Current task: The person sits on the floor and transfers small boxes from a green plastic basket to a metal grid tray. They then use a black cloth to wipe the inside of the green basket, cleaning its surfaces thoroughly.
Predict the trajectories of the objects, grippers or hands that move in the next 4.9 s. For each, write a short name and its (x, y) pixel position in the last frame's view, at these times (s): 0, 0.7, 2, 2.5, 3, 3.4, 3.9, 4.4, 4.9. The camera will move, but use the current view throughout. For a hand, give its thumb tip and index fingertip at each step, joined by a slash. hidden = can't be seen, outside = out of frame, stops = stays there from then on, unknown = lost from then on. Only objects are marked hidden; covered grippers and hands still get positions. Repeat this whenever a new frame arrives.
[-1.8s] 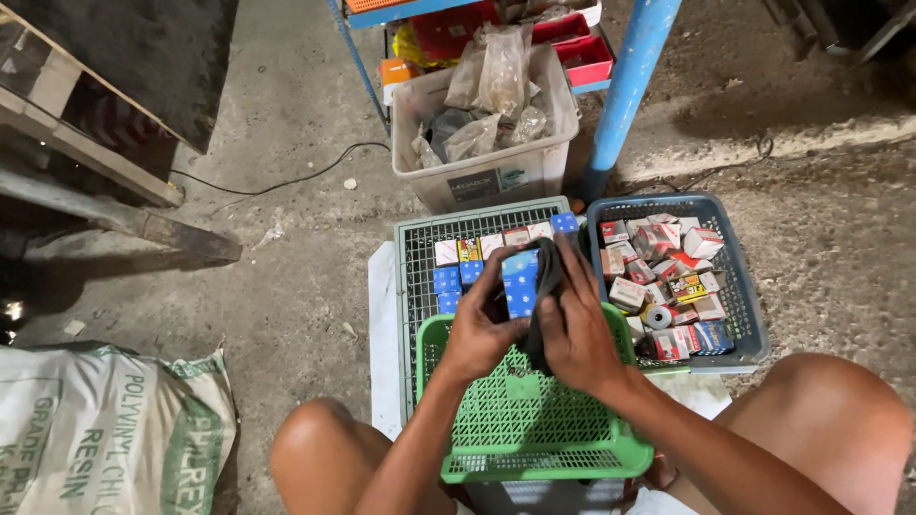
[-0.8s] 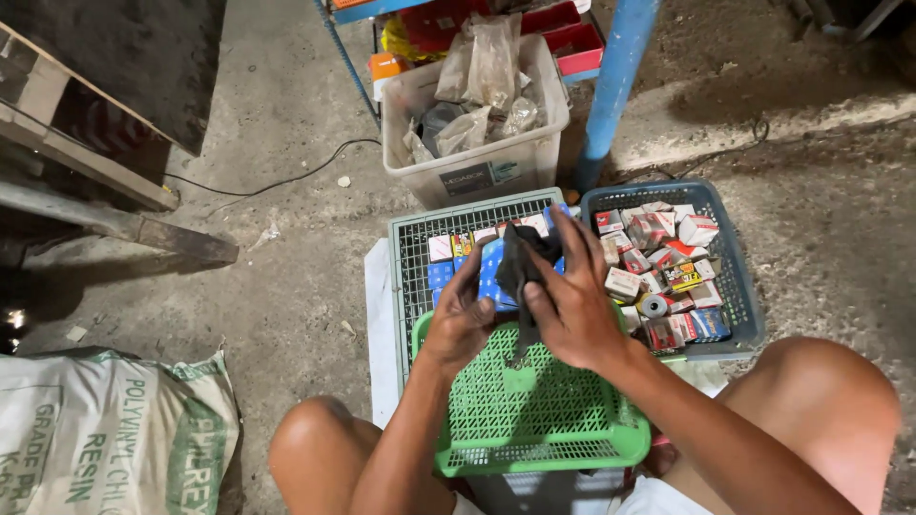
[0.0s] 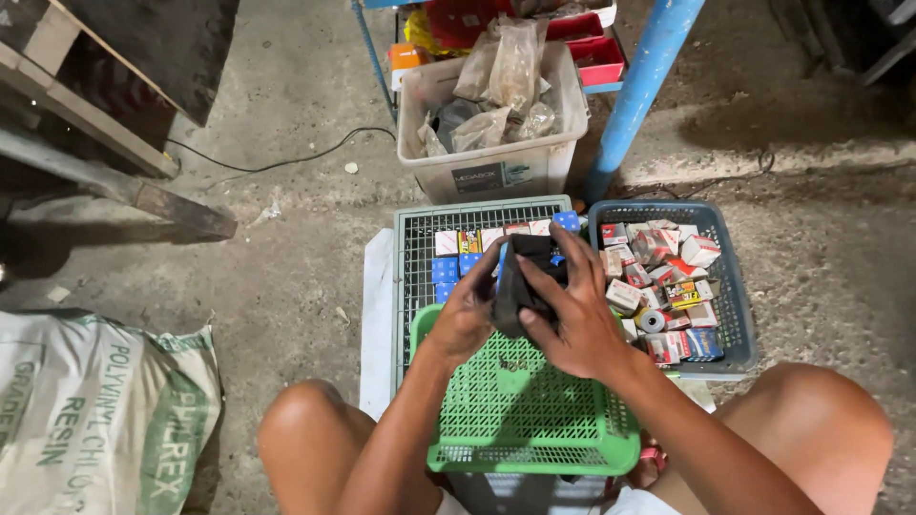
small blue dotted box: (502, 267) (512, 278) (494, 259) (506, 267) (504, 276) (500, 254) (497, 257) (495, 260) (521, 276)
black cloth: (521, 283) (541, 287) (603, 265) (534, 288) (536, 281) (526, 277) (520, 285) (538, 297) (547, 279)
left hand: (504, 309)/(501, 237) (522, 328)/(512, 247) (472, 268)/(481, 226) (493, 274)/(504, 236) (488, 276)/(500, 242) (487, 274)/(500, 236) (486, 277)/(492, 243) (483, 281)/(484, 246) (527, 299)/(525, 247)
right hand: (525, 307)/(516, 257) (523, 318)/(529, 247) (638, 244)/(608, 238) (514, 313)/(528, 245) (509, 314)/(527, 243) (520, 322)/(502, 278) (526, 328)/(500, 295) (571, 307)/(547, 281) (551, 303)/(537, 253)

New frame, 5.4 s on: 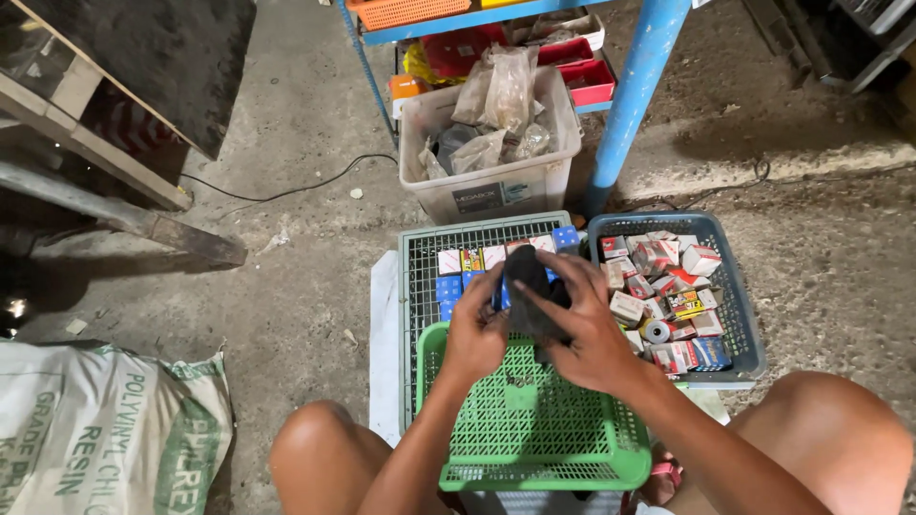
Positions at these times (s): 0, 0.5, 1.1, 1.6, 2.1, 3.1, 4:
small blue dotted box: (505, 292) (495, 284) (498, 306) (485, 320) hidden hidden (495, 292)
black cloth: (530, 290) (576, 282) (523, 290) (508, 300) (500, 311) (495, 323) (518, 311)
left hand: (515, 307)/(510, 264) (494, 281)/(496, 271) (481, 283)/(498, 262) (482, 284)/(496, 270) (478, 281)/(493, 282) (475, 283)/(493, 285) (502, 295)/(514, 266)
right hand: (536, 327)/(518, 290) (608, 243)/(591, 262) (517, 324)/(519, 272) (514, 337)/(507, 289) (508, 342)/(498, 307) (506, 352)/(487, 312) (522, 317)/(520, 272)

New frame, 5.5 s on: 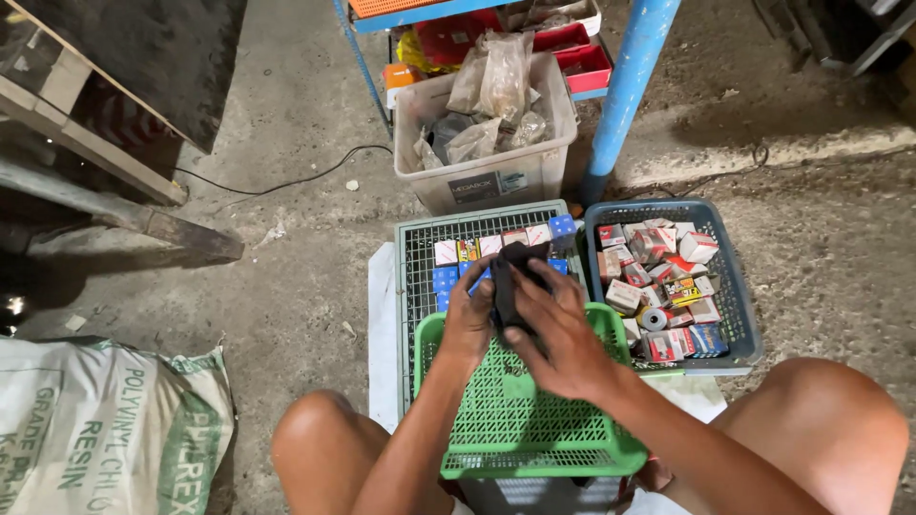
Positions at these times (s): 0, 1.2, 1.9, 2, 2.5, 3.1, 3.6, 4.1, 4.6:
small blue dotted box: hidden (508, 281) (500, 273) (492, 268) (494, 259) (482, 269) (499, 281) (506, 275) (513, 280)
black cloth: (511, 286) (538, 264) (524, 316) (512, 311) (520, 306) (518, 269) (524, 286) (555, 252) (536, 327)
left hand: (494, 279)/(503, 253) (501, 290)/(514, 255) (517, 293)/(510, 254) (508, 286)/(503, 253) (513, 284)/(495, 247) (474, 268)/(495, 247) (505, 276)/(519, 265) (492, 283)/(511, 259) (517, 284)/(516, 282)
right hand: (508, 327)/(501, 282) (555, 284)/(543, 241) (546, 308)/(526, 260) (539, 323)/(512, 274) (532, 314)/(522, 261) (528, 303)/(521, 264) (534, 310)/(521, 260) (571, 269)/(559, 224) (551, 284)/(532, 242)

